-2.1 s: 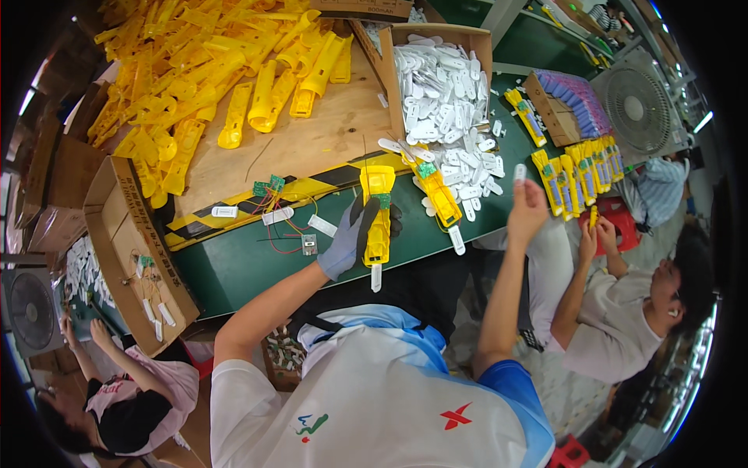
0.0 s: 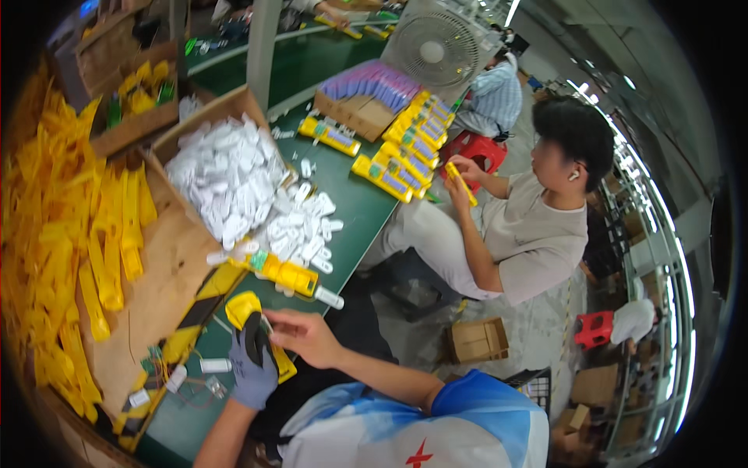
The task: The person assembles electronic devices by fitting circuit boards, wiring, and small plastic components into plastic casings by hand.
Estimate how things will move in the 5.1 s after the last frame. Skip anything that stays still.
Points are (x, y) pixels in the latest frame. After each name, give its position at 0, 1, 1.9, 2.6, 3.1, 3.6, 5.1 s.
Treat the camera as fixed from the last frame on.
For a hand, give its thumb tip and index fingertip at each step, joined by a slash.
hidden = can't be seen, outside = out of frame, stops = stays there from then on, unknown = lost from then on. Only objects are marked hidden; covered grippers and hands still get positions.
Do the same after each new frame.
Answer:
yellow casing with circuit board: (263, 339) (256, 320) (272, 325) (363, 177) (362, 187) stops
small white plastic piece: (267, 322) (257, 304) hidden hidden hidden hidden hidden
yellow plastic casing: (99, 271) (99, 271) (99, 271) (99, 271) (99, 271) (102, 276) (301, 451)
green circuit board with wires: (148, 365) (148, 365) (148, 365) (148, 365) (148, 365) (148, 365) (182, 337)
left hand: (265, 337)/(255, 315) (256, 322)/(246, 309) (280, 345)/(259, 308) (321, 358)/(318, 333) (118, 274)/(87, 264) (109, 298)/(86, 288) (334, 453)/(308, 435)
right hand: (274, 335)/(263, 310) (264, 316)/(255, 300) (295, 361)/(286, 320) (368, 193)/(381, 175) (287, 336)/(280, 332) (242, 361)/(229, 346) (184, 346)/(175, 334)

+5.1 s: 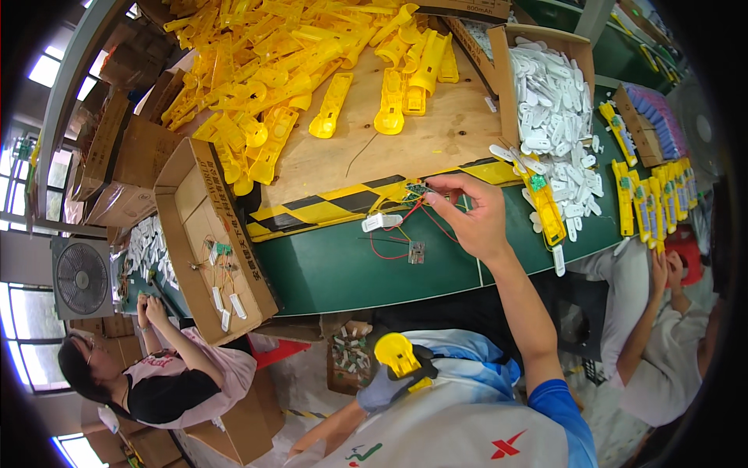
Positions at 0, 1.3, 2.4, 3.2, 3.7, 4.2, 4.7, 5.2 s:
yellow plastic casing: (403, 360) (473, 218) (372, 200) (385, 274) (433, 242) (425, 249) (372, 268) (358, 296)
green circuit board with wires: (428, 191) hidden (489, 196) (471, 197) (457, 216) (463, 225) (444, 241) (446, 250)
left hand: (424, 384)/(423, 353) (439, 226)/(457, 175) (395, 220)/(363, 201) (408, 285)/(370, 258) (456, 245)/(447, 225) (451, 253)/(437, 228) (404, 280)/(376, 233) (348, 304)/(349, 226)
right hand: (430, 198)/(430, 183) (479, 216)/(485, 195) (518, 208)/(520, 199) (497, 210)/(497, 203) (483, 237)/(486, 224) (487, 240)/(490, 230) (474, 256)/(478, 247) (477, 265)/(480, 255)

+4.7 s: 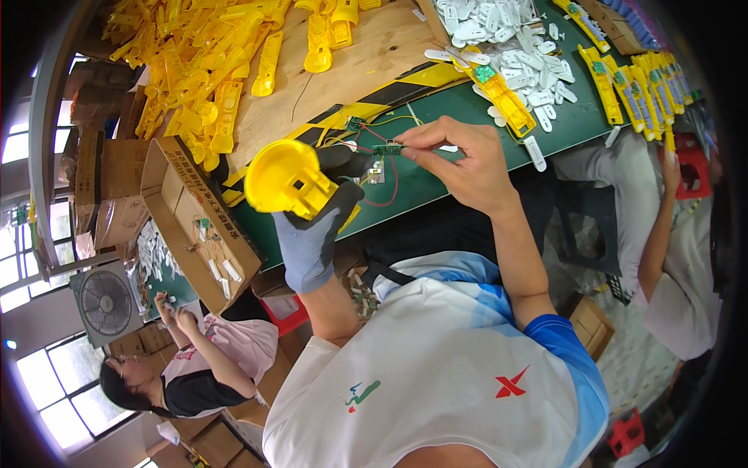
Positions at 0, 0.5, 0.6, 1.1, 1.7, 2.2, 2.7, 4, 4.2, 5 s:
yellow plastic casing: (302, 187) (247, 201) (275, 164) (379, 162) (389, 164) (386, 164) (389, 164) (365, 132) (384, 135) (430, 154)
green circuit board with wires: (388, 150) (393, 158) (402, 168) (385, 151) (393, 147) (386, 145) (387, 146) (358, 118) (377, 121) (424, 135)
left hand: (350, 196)/(314, 158) (265, 220)/(263, 153) (249, 160)/(267, 138) (352, 153)/(371, 133) (369, 156)/(384, 142) (375, 153)/(383, 147) (375, 157)/(381, 140) (356, 119)/(365, 108) (379, 122)/(380, 112) (425, 137)/(427, 131)
right hand: (411, 153)/(413, 143) (417, 162)/(417, 150) (421, 171)/(420, 156) (404, 152)/(400, 139) (410, 144)/(406, 136) (406, 145)/(411, 150) (406, 148)/(410, 156) (417, 193)/(420, 176) (414, 138)/(416, 128) (447, 155)/(447, 139)

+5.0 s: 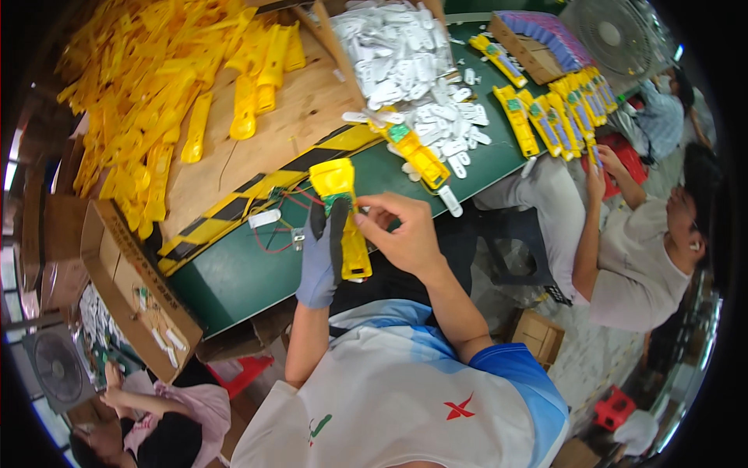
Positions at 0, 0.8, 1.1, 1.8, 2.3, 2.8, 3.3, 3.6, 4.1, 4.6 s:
yellow plastic casing: (345, 220) (344, 220) (320, 235) (333, 230) (334, 234) (342, 223) (349, 220) (351, 221) (354, 220) (359, 219)
green circuit board with wires: (338, 204) (338, 205) (316, 219) (326, 216) (327, 222) (340, 212) (347, 210) (349, 208) (355, 207) (358, 205)
small white plastic piece: hidden hidden hidden hidden (479, 136) (361, 202) (359, 207) (360, 204) (367, 202) (371, 200)
left hand: (339, 206)/(341, 197) (340, 209)/(340, 199) (313, 225)/(310, 209) (326, 213)/(327, 206) (335, 224)/(325, 208) (335, 211)/(339, 204) (345, 216)/(337, 199) (345, 213)/(331, 188) (351, 221)/(341, 185) (350, 217)/(344, 188)
right hand: (360, 221)/(360, 205) (352, 219)/(348, 203) (330, 233)/(325, 208) (429, 185)/(426, 170) (479, 144)/(484, 134) (372, 209)/(373, 204) (362, 219)/(361, 203) (360, 219)/(358, 194) (367, 210)/(366, 200) (368, 208)/(367, 198)

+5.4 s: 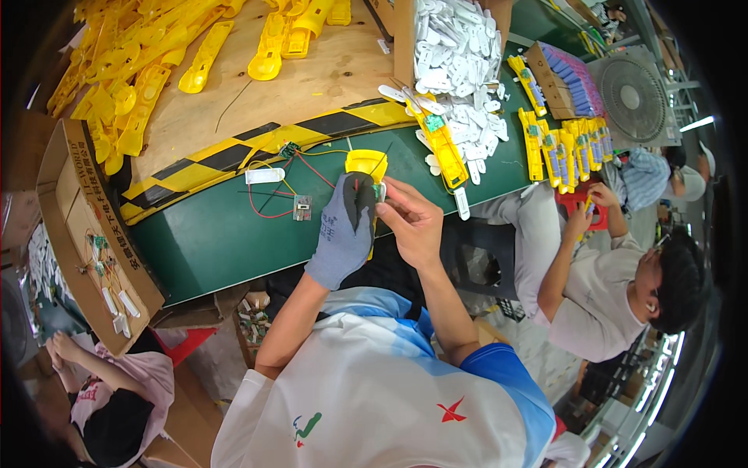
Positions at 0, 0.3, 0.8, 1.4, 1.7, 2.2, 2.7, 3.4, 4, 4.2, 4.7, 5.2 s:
yellow plastic casing: (368, 199) (366, 200) (360, 205) (355, 200) (357, 194) (496, 175) (518, 143) stops
green circuit board with wires: (374, 191) (372, 191) (366, 193) (362, 181) (360, 175) (496, 157) (518, 131) stops
small white plastic piece: (382, 192) (378, 190) (375, 192) (373, 190) (377, 174) hidden hidden hidden hidden hidden hidden hidden
yellow casing with circuit board: (443, 145) (443, 145) (443, 145) (443, 145) (443, 145) (443, 145) (443, 145) (437, 149) (388, 164) (353, 156) (365, 165) (463, 172)
left hand: (369, 203)/(365, 180) (363, 199)/(364, 184) (358, 201)/(360, 187) (352, 197)/(354, 177) (364, 181)/(319, 135) (420, 218)/(409, 167) (346, 252)/(346, 232) (369, 236)/(365, 213) (365, 153)/(379, 137) (331, 151)/(353, 131) (334, 150)/(367, 151) (407, 208)/(394, 171)
right hand: (378, 208)/(381, 180) (375, 207)/(376, 181) (375, 207)/(374, 185) (373, 212)/(371, 184) (378, 234)/(395, 172) (478, 215)/(494, 198) (515, 163)/(539, 157) (440, 180)/(459, 164) (410, 213)/(426, 182) (407, 216)/(409, 199) (400, 248)/(404, 224) (465, 216)/(482, 195)

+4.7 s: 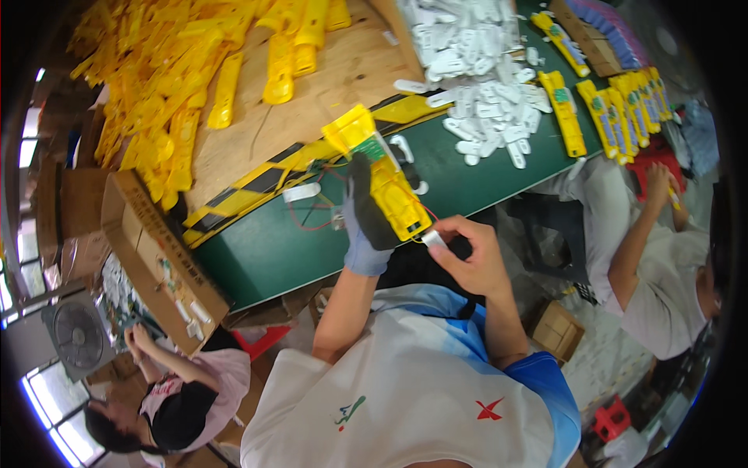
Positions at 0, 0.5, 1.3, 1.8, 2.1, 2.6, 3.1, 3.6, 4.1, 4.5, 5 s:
yellow casing with circuit board: (383, 173) (493, 159) (573, 111) stops
green circuit board with wires: (311, 170) (311, 170) (311, 170) (311, 170) (345, 178) (360, 186) (330, 182) (277, 108) outside (247, 42) (267, 37)
left hand: (348, 166)/(382, 158) (439, 206)/(423, 169) (322, 237)/(295, 211) (325, 222)/(312, 204) (356, 200)/(330, 163) (357, 197)/(347, 170) (332, 203)/(327, 169) (274, 129)/(261, 71) (179, 74)/(144, 47) (220, 52)/(213, 46) (231, 56)/(220, 41)
right hand: (431, 250)/(435, 225) (502, 207)/(519, 181) (581, 141)/(596, 130) (404, 195)/(409, 181) (409, 186)/(410, 170) (393, 194)/(396, 179) (464, 128)/(455, 134) (289, 73)/(271, 43) outside (249, 32)/(247, 20) (278, 22)/(277, 12)

